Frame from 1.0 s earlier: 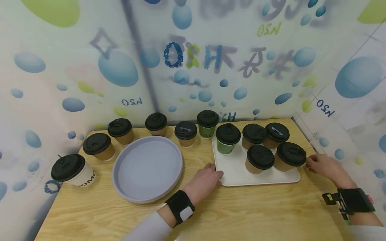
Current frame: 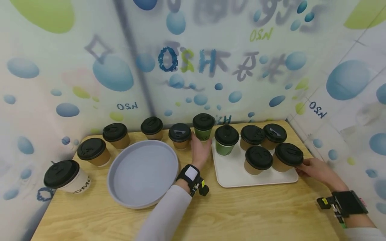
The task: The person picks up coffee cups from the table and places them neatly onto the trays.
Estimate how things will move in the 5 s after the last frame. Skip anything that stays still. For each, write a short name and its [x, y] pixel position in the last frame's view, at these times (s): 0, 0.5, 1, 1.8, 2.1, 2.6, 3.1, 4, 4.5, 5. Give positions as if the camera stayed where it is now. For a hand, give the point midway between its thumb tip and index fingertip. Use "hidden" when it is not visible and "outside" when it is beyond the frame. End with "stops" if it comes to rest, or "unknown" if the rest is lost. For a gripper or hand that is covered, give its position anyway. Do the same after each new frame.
green cup with black lid: [203, 126] [203, 125] [200, 129] [199, 135] [198, 140] [199, 149] [216, 158] [229, 160] [233, 156] [233, 156]
left hand: [197, 134] [198, 128] [197, 133] [197, 140] [197, 144] [199, 152] [214, 161] [222, 165] [201, 160] [178, 154]

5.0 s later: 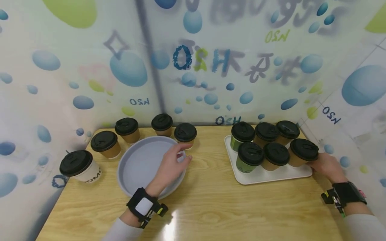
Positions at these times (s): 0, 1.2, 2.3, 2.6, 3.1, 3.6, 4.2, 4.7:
brown cup with black lid: [185, 135] [185, 135] [185, 135] [185, 135] [186, 135] [187, 135] [187, 131] [177, 135]
left hand: [188, 151] [174, 163] [177, 181] [177, 183] [176, 184] [176, 184] [175, 186] [172, 191]

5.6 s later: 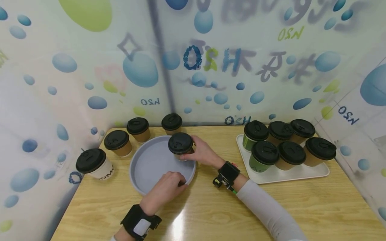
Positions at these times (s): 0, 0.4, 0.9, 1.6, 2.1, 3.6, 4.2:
brown cup with black lid: [173, 125] [173, 125] [173, 125] [172, 124] [173, 124] [203, 125] [203, 137]
left hand: [184, 188] [186, 186] [186, 184] [185, 187] [186, 187] [188, 179] [178, 191]
right hand: [179, 148] [185, 147] [193, 132] [178, 125] [175, 126] [201, 127] [199, 139]

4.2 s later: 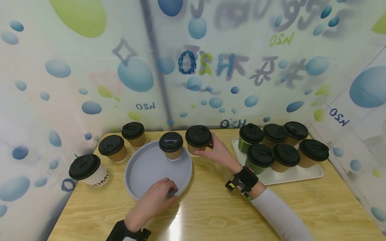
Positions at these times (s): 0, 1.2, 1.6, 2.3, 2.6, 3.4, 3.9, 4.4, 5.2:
brown cup with black lid: [198, 140] [182, 161] [182, 162] [183, 154] stops
left hand: [174, 195] [178, 193] [178, 192] [167, 200] [170, 198] [182, 187] [182, 185] [124, 168] [76, 164]
right hand: [195, 142] [178, 162] [178, 164] [190, 164] [194, 169] [190, 178] stops

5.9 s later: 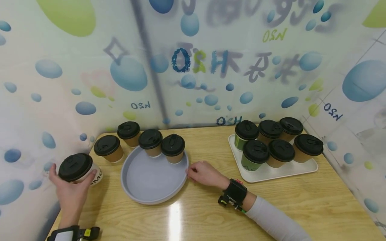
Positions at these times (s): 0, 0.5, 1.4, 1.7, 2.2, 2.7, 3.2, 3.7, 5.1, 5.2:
white lettered cup with black lid: [80, 170] [96, 161] [162, 169] [166, 171] [169, 171] [171, 158] stops
left hand: [70, 167] [91, 159] [158, 166] [163, 169] [165, 171] [159, 197] [170, 194] [176, 188] [98, 144] [98, 144]

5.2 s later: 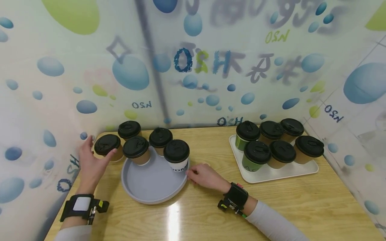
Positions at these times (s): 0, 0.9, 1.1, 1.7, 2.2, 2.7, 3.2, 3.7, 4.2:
brown cup with black lid: [109, 147] [107, 148] [100, 146] [94, 141] [113, 151] [140, 166] [157, 174] [164, 179] [165, 178]
left hand: [99, 143] [99, 146] [91, 145] [88, 142] [106, 152] [133, 166] [151, 173] [157, 177] [158, 177]

